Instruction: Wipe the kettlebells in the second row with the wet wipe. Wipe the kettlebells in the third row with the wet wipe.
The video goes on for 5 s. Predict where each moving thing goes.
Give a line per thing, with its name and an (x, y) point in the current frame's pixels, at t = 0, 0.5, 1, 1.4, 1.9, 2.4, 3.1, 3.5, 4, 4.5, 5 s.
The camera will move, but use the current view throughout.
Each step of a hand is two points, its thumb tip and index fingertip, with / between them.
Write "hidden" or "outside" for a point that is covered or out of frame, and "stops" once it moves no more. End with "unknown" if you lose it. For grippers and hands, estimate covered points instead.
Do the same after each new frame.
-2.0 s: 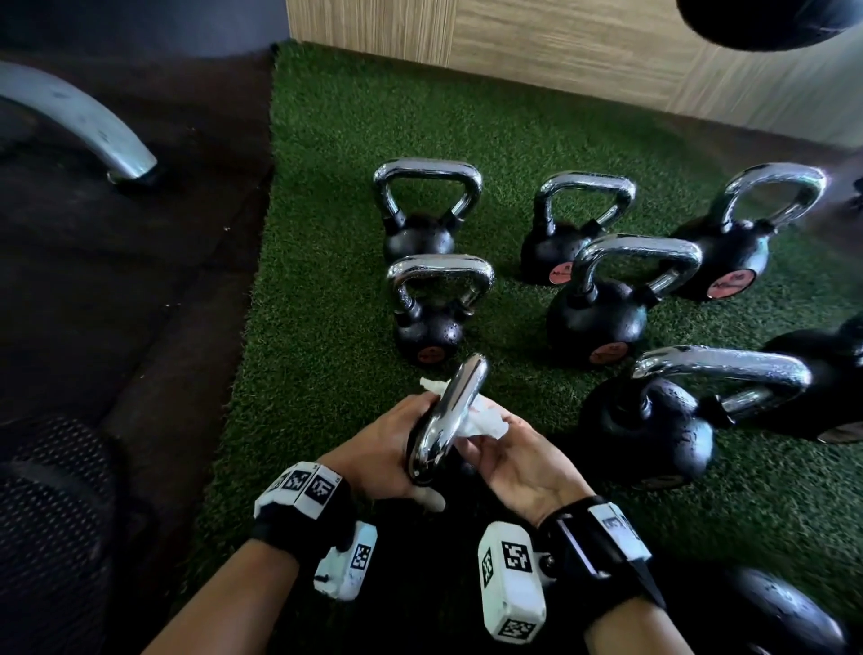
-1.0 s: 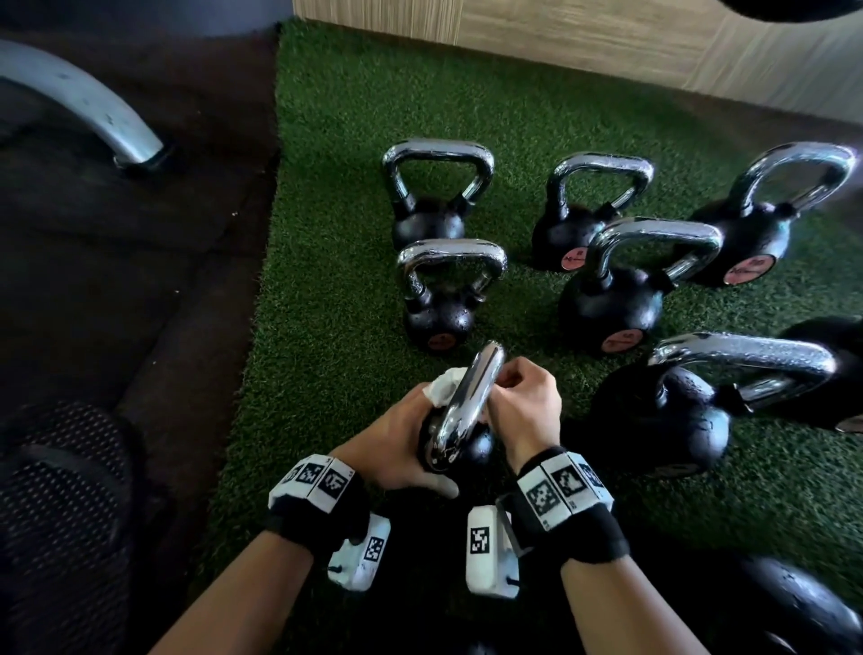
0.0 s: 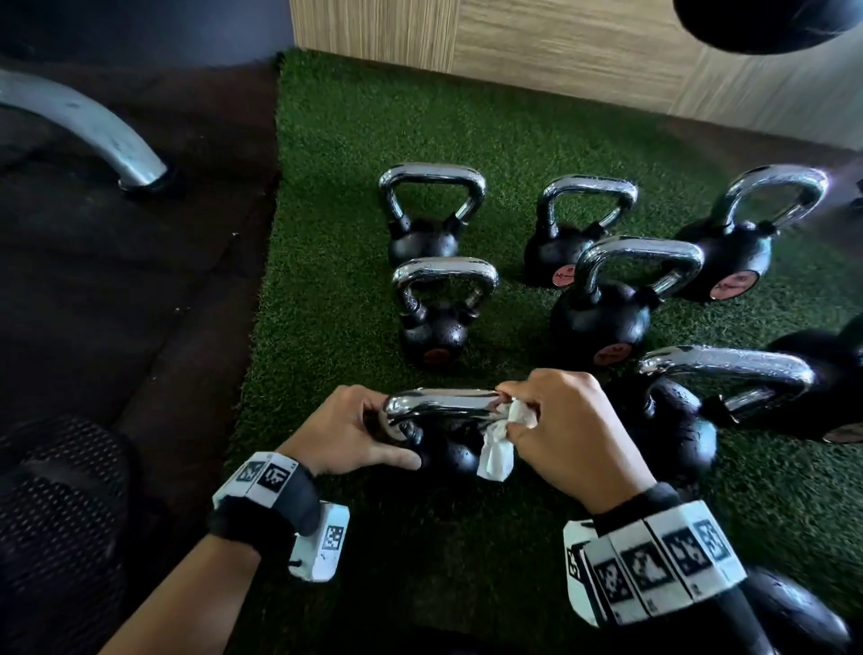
white wet wipe: (500, 443) (534, 355) (498, 243) (459, 244) (445, 267) (462, 267) (495, 274) (494, 292) (510, 269) (458, 207) (465, 256)
black kettlebell with chrome handle: (440, 313) (440, 313) (440, 313) (440, 313) (427, 305) (432, 306) (440, 290) (444, 282) (449, 280) (449, 280) (448, 326)
left hand: (421, 463)/(413, 433) (353, 402)/(371, 363) (397, 351)/(387, 306) (376, 332)/(371, 288) (441, 330)/(416, 308) (432, 332)/(413, 322) (444, 328)/(427, 315) (446, 324)/(427, 314) (376, 302)/(405, 291) (454, 194)/(459, 198) (454, 260)/(466, 239)
right hand: (515, 414)/(495, 383) (533, 333)/(505, 326) (507, 240)/(495, 218) (464, 238)/(459, 228) (435, 264)/(431, 247) (462, 266)/(459, 256) (497, 276)/(485, 260) (490, 292)/(487, 279) (510, 273)/(503, 256) (455, 213)/(483, 172) (458, 330)/(464, 313)

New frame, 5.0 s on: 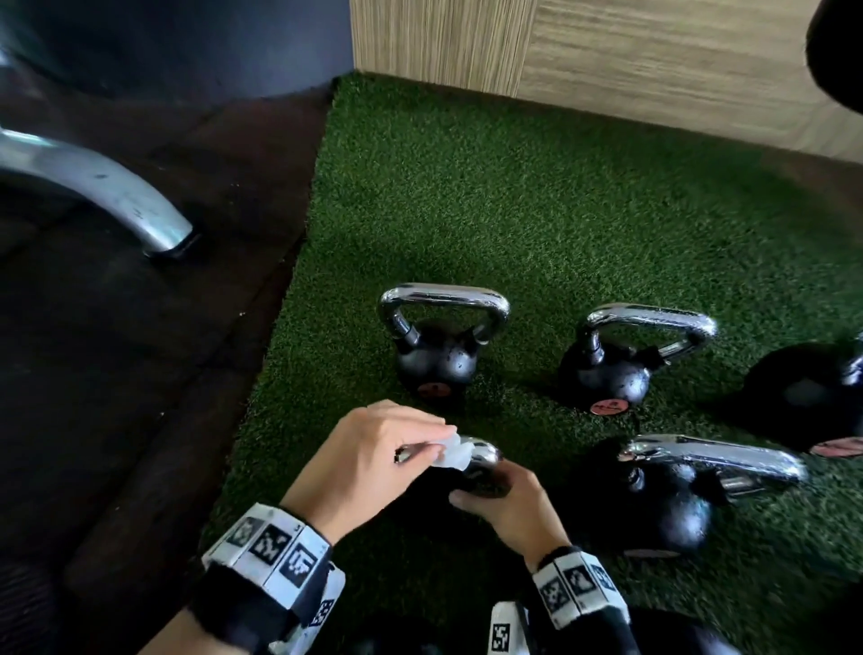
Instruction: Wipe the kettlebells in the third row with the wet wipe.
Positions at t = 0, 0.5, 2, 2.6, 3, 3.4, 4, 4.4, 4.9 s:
white wet wipe: (452, 451) (377, 437) (411, 430) (418, 409) (423, 430) (420, 501) (415, 514) (402, 429) (411, 408)
black kettlebell with chrome handle: (442, 479) (433, 474) (433, 460) (433, 459) (434, 462) stops
left hand: (437, 452)/(456, 427) (363, 450)/(373, 425) (415, 434)/(411, 442) (410, 411)/(421, 400) (427, 438)/(426, 429) (428, 506)/(419, 492) (418, 517)/(420, 509) (403, 440)/(393, 429) (407, 404)/(415, 413)
right hand: (447, 503)/(461, 472) (444, 494)/(460, 476) (437, 461)/(442, 427) (433, 471)/(439, 440) (428, 472)/(436, 445) (428, 473)/(437, 444) (434, 473)/(443, 440) (475, 428)/(471, 398) (417, 419)/(422, 389)

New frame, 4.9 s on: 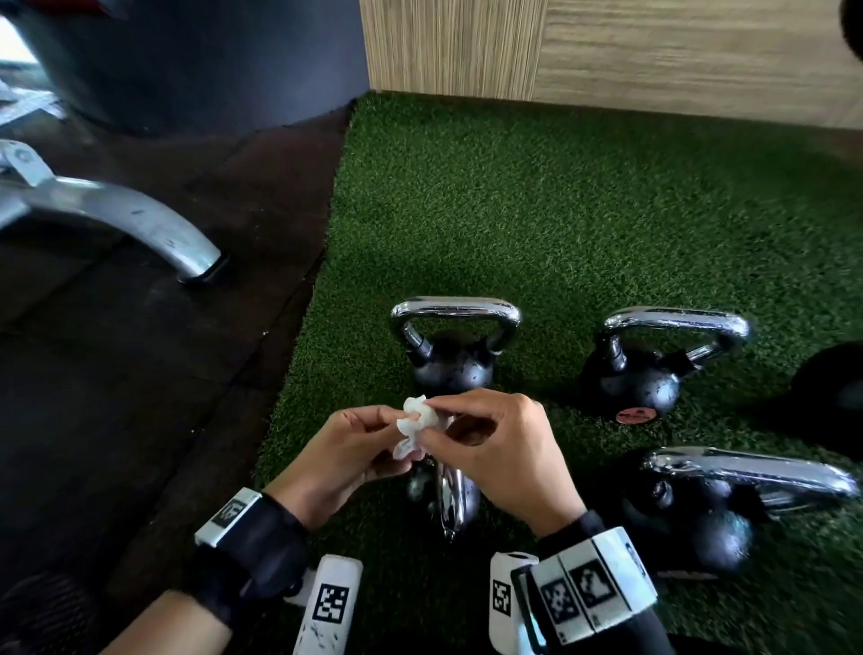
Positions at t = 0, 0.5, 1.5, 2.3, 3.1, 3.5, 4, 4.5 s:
white wet wipe: (417, 424) (474, 437) (444, 430) (426, 510) (435, 525) (427, 457) (468, 436) (439, 440)
black kettlebell with chrome handle: (448, 486) (451, 478) (437, 467) (429, 449) (441, 477) (446, 475) (447, 475) (453, 474)
left hand: (413, 420)/(423, 429) (489, 565)/(444, 428) (453, 523)/(450, 434) (430, 508)/(433, 502) (448, 518)/(452, 467) (445, 530)/(450, 449) (447, 538)/(446, 434) (451, 538)/(450, 438)
right hand: (421, 436)/(426, 405) (478, 431)/(479, 423) (448, 444)/(444, 423) (423, 500)/(426, 490) (435, 519)/(421, 506) (422, 488)/(441, 475) (462, 445)/(467, 436) (455, 441)/(465, 447)

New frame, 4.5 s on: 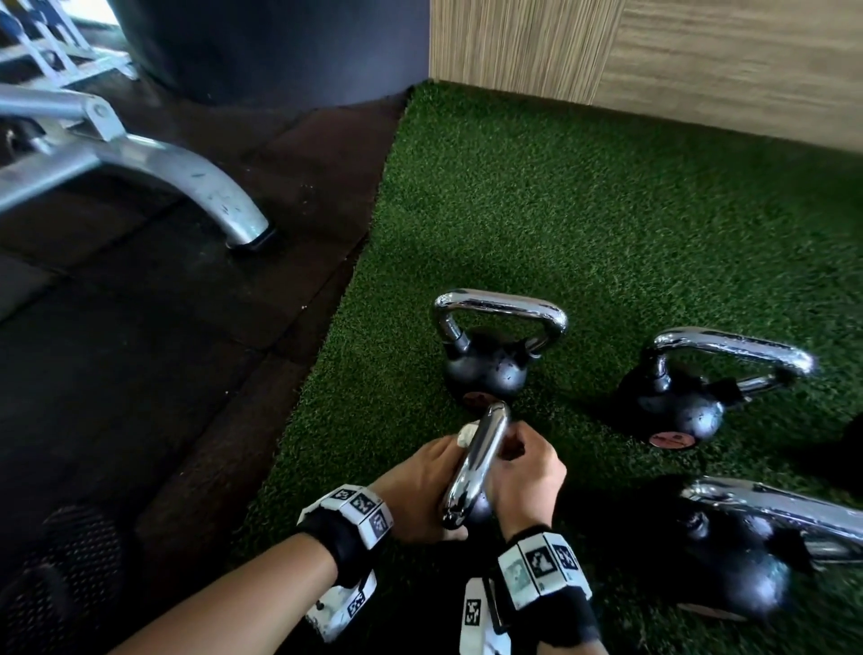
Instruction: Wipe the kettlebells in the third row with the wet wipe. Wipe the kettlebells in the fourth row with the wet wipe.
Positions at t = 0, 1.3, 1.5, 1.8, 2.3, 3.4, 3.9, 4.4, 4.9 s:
white wet wipe: (468, 435) (524, 502) (545, 466) (575, 363) (547, 302) (519, 307) (578, 335) (548, 364) (547, 267)
black kettlebell with chrome handle: (492, 348) (492, 348) (492, 348) (492, 348) (490, 345) (487, 346) (495, 346) (493, 345) (473, 295)
left hand: (468, 534)/(477, 435) (405, 470)/(420, 440) (397, 395)/(413, 393) (407, 353)/(408, 347) (470, 372)/(457, 351) (485, 362)/(486, 327) (486, 362)/(488, 325) (485, 362)/(488, 322) (462, 239)/(478, 232)
right hand: (483, 438)/(493, 445) (525, 496)/(521, 451) (545, 459)/(537, 435) (575, 367)/(554, 347) (554, 302)/(552, 284) (537, 310)/(518, 304) (575, 343)/(568, 322) (541, 368)/(547, 348) (554, 271)/(541, 248)

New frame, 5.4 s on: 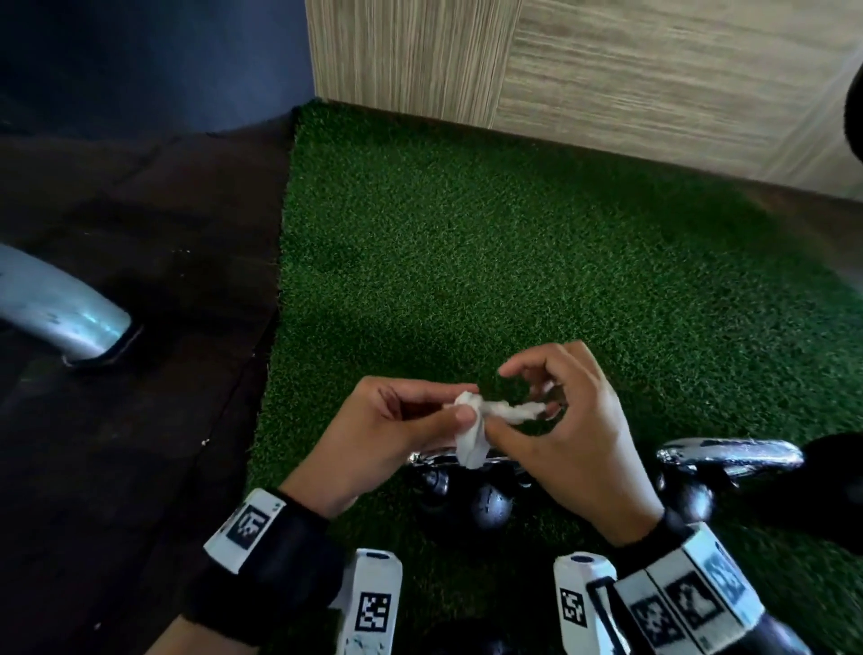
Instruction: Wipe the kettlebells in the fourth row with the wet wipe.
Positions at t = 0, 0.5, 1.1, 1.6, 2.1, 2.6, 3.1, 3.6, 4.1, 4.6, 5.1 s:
white wet wipe: (479, 423) (462, 447) (416, 461) (410, 492) (424, 461) (474, 414) (483, 393) (488, 427) (490, 496) (468, 540) (482, 430)
black kettlebell with chrome handle: (467, 486) (486, 476) (482, 479) (477, 481) (483, 481) (479, 472) (479, 473) (481, 475) (489, 473) (482, 474) (505, 487)
left hand: (464, 415)/(475, 389) (454, 454)/(459, 427) (399, 470)/(406, 444) (403, 485)/(407, 466) (424, 458)/(417, 438) (472, 419)/(471, 406) (481, 396)/(483, 381) (487, 427)/(490, 410) (491, 493)/(489, 478) (469, 549)/(473, 529) (474, 432)/(472, 420)
right hand: (479, 426)/(500, 373) (508, 509)/(511, 473) (504, 499)/(515, 473) (503, 497)/(511, 471) (531, 528)/(526, 501) (499, 488)/(505, 440) (475, 496)/(475, 453) (478, 495)/(481, 450) (483, 497)/(485, 450) (480, 500)/(481, 451) (496, 458)/(491, 403)

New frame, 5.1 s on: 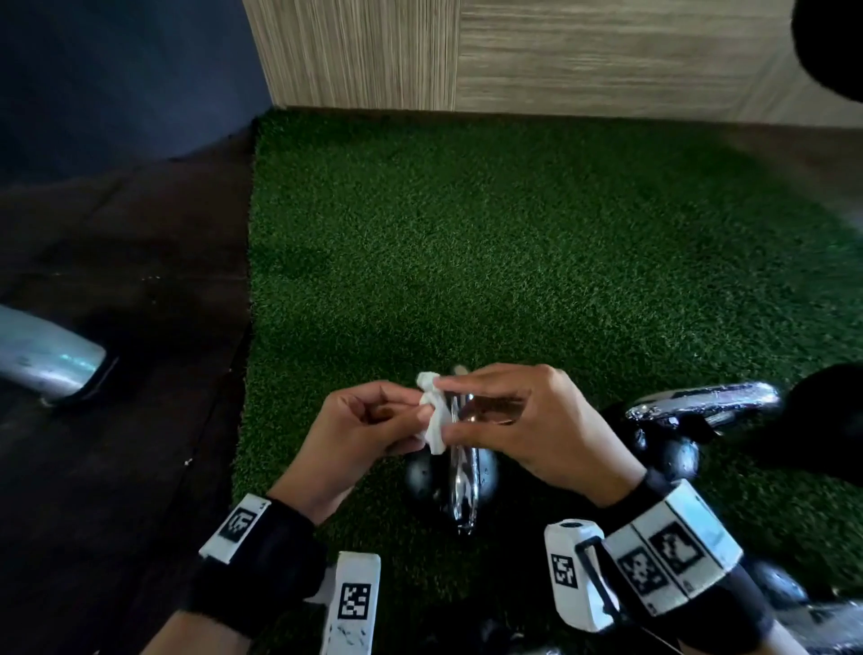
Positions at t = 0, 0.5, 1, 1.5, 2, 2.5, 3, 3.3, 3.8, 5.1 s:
white wet wipe: (433, 412) (497, 379) (481, 421) (487, 400) (482, 365) (472, 414) (459, 447) (463, 449) (409, 485) (447, 416)
black kettlebell with chrome handle: (458, 466) (456, 458) (453, 459) (456, 456) (455, 442) (457, 425) (454, 417) (453, 418) (454, 449) (459, 460)
left hand: (425, 416)/(427, 404) (442, 525)/(435, 403) (465, 524)/(453, 412) (466, 522)/(453, 406) (459, 513)/(454, 400) (459, 497)/(475, 405) (460, 487)/(454, 420) (456, 495)/(466, 418) (453, 516)/(456, 408) (458, 531)/(449, 403)
right hand: (447, 438)/(438, 384) (496, 388)/(506, 357) (470, 420)/(472, 406) (477, 400)/(476, 386) (485, 387)/(477, 366) (462, 435)/(468, 408) (453, 462)/(462, 442) (460, 463)/(457, 431) (451, 492)/(447, 484) (456, 422)/(472, 416)

